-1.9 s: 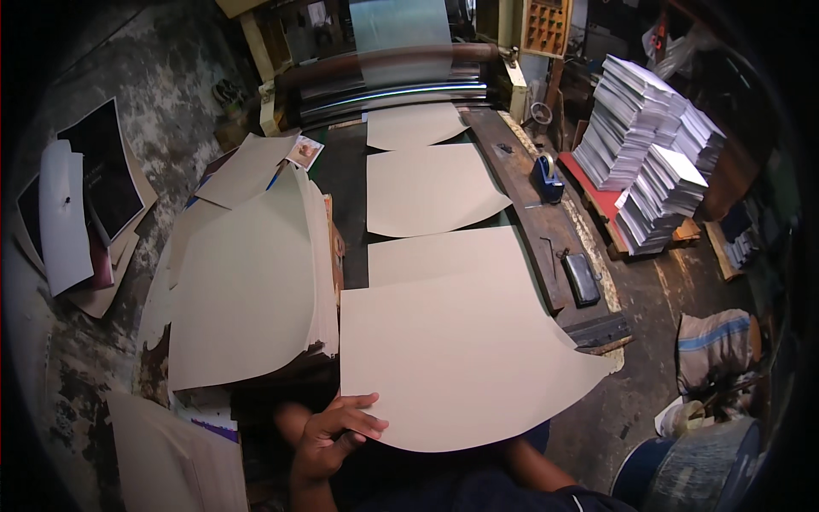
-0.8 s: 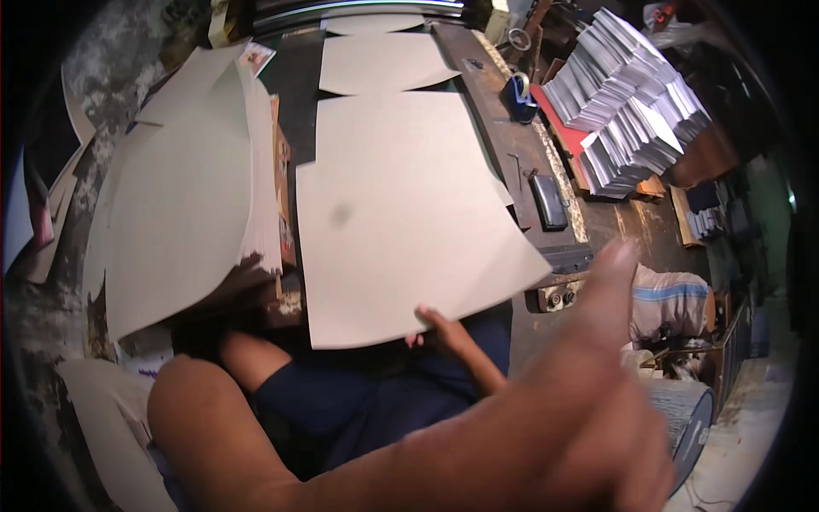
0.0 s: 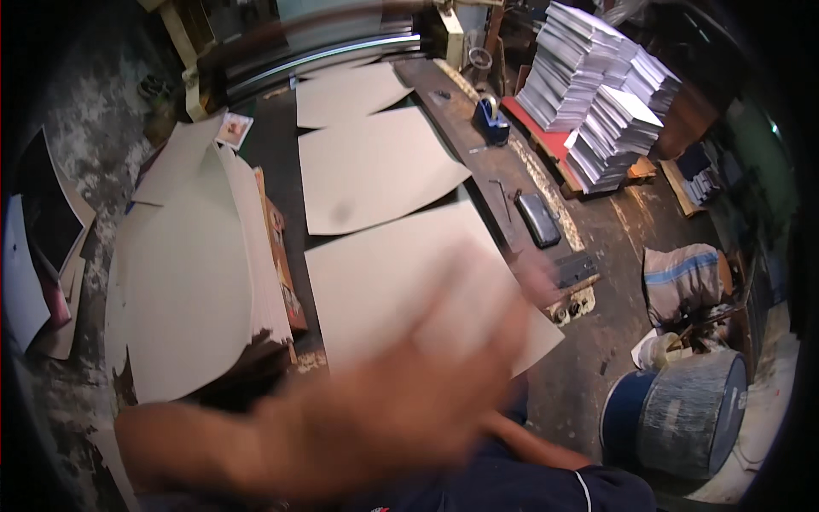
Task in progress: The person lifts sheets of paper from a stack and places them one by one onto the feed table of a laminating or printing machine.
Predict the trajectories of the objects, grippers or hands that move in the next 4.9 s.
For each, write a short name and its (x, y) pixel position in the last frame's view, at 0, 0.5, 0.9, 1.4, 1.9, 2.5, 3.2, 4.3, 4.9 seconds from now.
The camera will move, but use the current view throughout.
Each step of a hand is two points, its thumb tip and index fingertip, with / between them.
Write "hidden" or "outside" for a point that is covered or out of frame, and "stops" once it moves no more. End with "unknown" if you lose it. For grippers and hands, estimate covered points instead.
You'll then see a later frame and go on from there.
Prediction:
beige paper sheet: (374, 166) (365, 145) (364, 122) (353, 58) stops
beige paper sheet: (409, 282) (430, 234) (412, 203) (390, 129) (400, 151) (324, 77) stops
beige paper sheet: (186, 282) (186, 282) (186, 282) (186, 282) (186, 282) (164, 277) (407, 272) (348, 51) (348, 51)
beige paper sheet: hidden hidden hidden hidden hidden hidden (172, 282) (166, 275) (322, 260)
left hand: (461, 344)/(488, 298) (302, 167)/(288, 181) (310, 154)/(288, 161) (267, 66)/(248, 60) (236, 312)/(219, 281) (162, 338)/(186, 332) (284, 367)/(230, 300) (232, 354)/(249, 353) (340, 421)/(317, 377)
right hand: (441, 389)/(428, 397) (432, 358)/(416, 370) (426, 342)/(414, 355) (414, 274)/(395, 290) (399, 228)/(383, 238) (392, 212)/(384, 218) (418, 350)/(412, 357) (411, 260)/(392, 263) (423, 311)/(416, 323)

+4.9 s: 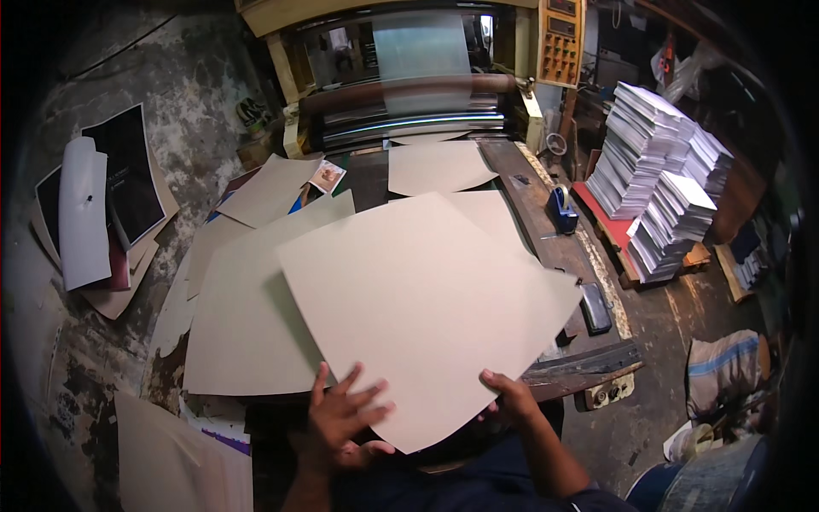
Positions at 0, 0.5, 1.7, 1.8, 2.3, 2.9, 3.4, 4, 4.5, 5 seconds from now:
beige paper sheet: (422, 314) (490, 360) (477, 233) stops
beige paper sheet: hidden hidden (477, 321) (481, 318) (504, 339) (505, 360) (485, 323) (436, 146) stops
beige paper sheet: (243, 314) (243, 314) (243, 314) (243, 314) (243, 314) (243, 314) (287, 302) (282, 275) (451, 322) (482, 379)
left hand: (399, 449)/(390, 408) (411, 452)/(414, 443) (392, 381)/(396, 381) (393, 373)/(398, 375) (392, 405)/(396, 404) (346, 387)/(335, 366) (323, 380)/(314, 365) (279, 372)/(290, 374) (374, 413)/(366, 389) (326, 379)/(321, 365)
right hand: (487, 374)/(477, 384) (492, 436)/(477, 441) (466, 345)/(461, 344) (464, 342)/(460, 341) (486, 418)/(473, 430) (482, 442)/(469, 450) (486, 383)/(467, 391) (477, 343)/(462, 346) (490, 376)/(478, 380) (477, 438)/(467, 448)

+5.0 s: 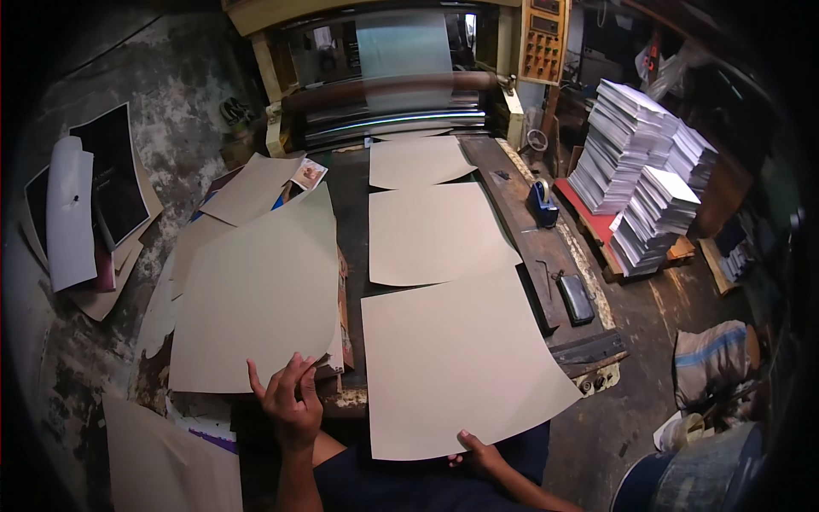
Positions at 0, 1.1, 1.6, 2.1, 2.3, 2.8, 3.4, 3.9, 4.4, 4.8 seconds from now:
beige paper sheet: (461, 365) (422, 171) (422, 171) (422, 171) (422, 171) (422, 171) (422, 171) (422, 171) (422, 171) hidden
beige paper sheet: (256, 301) (206, 311) (424, 308) (407, 160) stops
beige paper sheet: hidden hidden hidden (467, 371) (469, 372) (457, 339) (452, 307) (446, 281) (418, 178) (418, 178)
beige paper sheet: hidden hidden (251, 304) (251, 304) (265, 299) (258, 305) (259, 300) (257, 290) (303, 278) (434, 325)
left hand: (307, 371)/(302, 358) (269, 369)/(277, 364) (371, 415)/(366, 396) (308, 368)/(297, 354) (311, 369)/(305, 361) (324, 377)/(316, 368) (327, 382)/(318, 367) (327, 388)/(318, 372) (351, 397)/(351, 385) (373, 408)/(358, 368)
right hand: (462, 430)/(453, 441) (473, 352)/(460, 355) (484, 364)/(475, 369) (472, 432)/(459, 443) (471, 439)/(456, 448) (476, 397)/(458, 407) (425, 384)/(426, 364) (434, 276)/(442, 255) (457, 308)/(422, 310) (474, 388)/(465, 397)

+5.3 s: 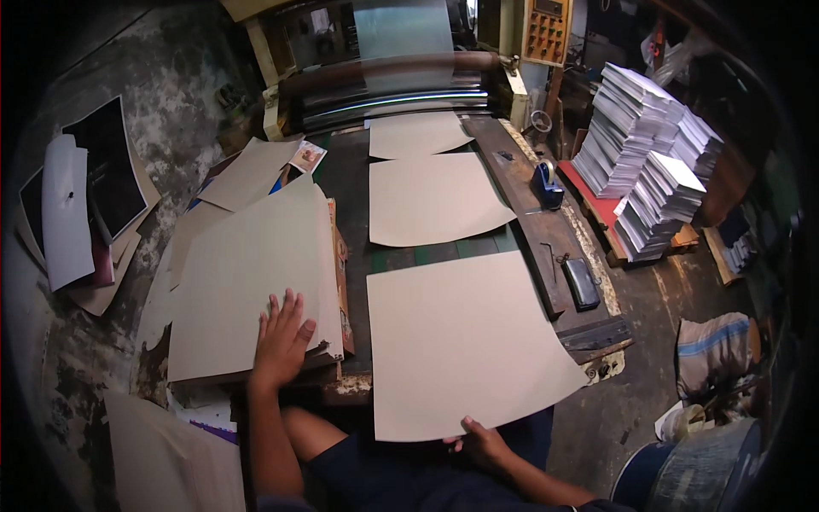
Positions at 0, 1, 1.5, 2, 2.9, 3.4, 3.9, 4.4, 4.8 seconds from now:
beige paper sheet: (461, 346) (400, 145) stops
beige paper sheet: (250, 284) (244, 272) (442, 316) (461, 350) (422, 157) stops
beige paper sheet: hidden hidden (247, 285) (247, 285) (233, 277) (438, 300) (464, 355) (462, 357) (455, 335)
left hand: (310, 321)/(292, 294) (257, 328)/(279, 333) (347, 373)/(328, 336) (312, 348)/(300, 328) (251, 324)/(273, 323) (379, 400)/(372, 392) (311, 349)/(298, 331) (283, 331)/(281, 355) (243, 331)/(262, 332)
right hand: (465, 416)/(453, 421) (462, 325)/(452, 329) (472, 368)/(463, 376) (470, 427)/(458, 431) (478, 366)/(468, 365) (486, 364)/(473, 362) (478, 421)/(468, 427) (476, 424)/(464, 428) (475, 399)/(462, 404)

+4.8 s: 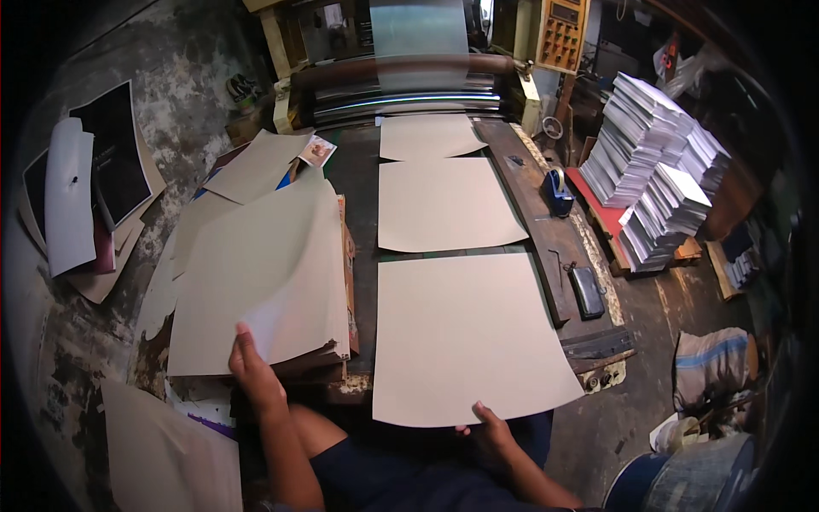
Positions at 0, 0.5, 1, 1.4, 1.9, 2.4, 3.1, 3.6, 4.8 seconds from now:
beige paper sheet: (467, 339) (466, 297) (436, 129) stops
beige paper sheet: (250, 279) (251, 280) (370, 266) (473, 338) (480, 364) (482, 332) (458, 206) stops
beige paper sheet: hidden hidden hidden (255, 281) (255, 281) (256, 278) (252, 267) (447, 325) (480, 341)
left hand: (249, 326)/(268, 328) (294, 338)/(296, 349) (339, 368)/(347, 373) (351, 371)/(331, 342) (311, 341)/(307, 336) (299, 328)/(298, 341) (293, 340)/(304, 334) (381, 404)/(373, 382) (320, 347)/(306, 333)
right hand: (479, 403)/(465, 407) (479, 351)/(463, 357) (497, 342)/(467, 339) (479, 394)/(469, 403) (473, 438)/(457, 443) (475, 405)/(456, 411) (476, 378)/(471, 369) (487, 381)/(475, 382) (481, 404)/(461, 412)

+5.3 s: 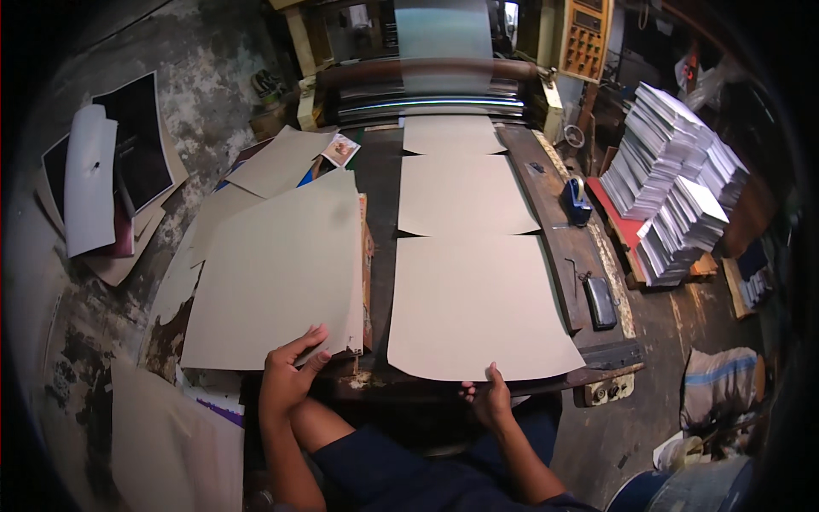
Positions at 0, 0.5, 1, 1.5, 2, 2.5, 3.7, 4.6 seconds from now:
beige paper sheet: (476, 307) (472, 219) stops
beige paper sheet: (273, 279) (295, 272) (462, 325) (490, 363) (499, 339) (496, 209) stops
beige paper sheet: hidden hidden (274, 279) (274, 279) (278, 275) (272, 274) (487, 366) (481, 331)
left hand: (329, 350)/(322, 334) (315, 350)/(325, 356) (371, 397)/(351, 348) (327, 347)/(324, 338) (309, 331)/(311, 347) (302, 333)/(307, 331) (332, 351)/(323, 334) (316, 330)/(315, 331)
right hand: (493, 363)/(474, 368) (502, 360)/(493, 351) (493, 389)/(480, 394) (485, 441)/(468, 444) (488, 417)/(469, 420) (487, 386)/(477, 383) (489, 438)/(473, 441) (494, 396)/(475, 403)

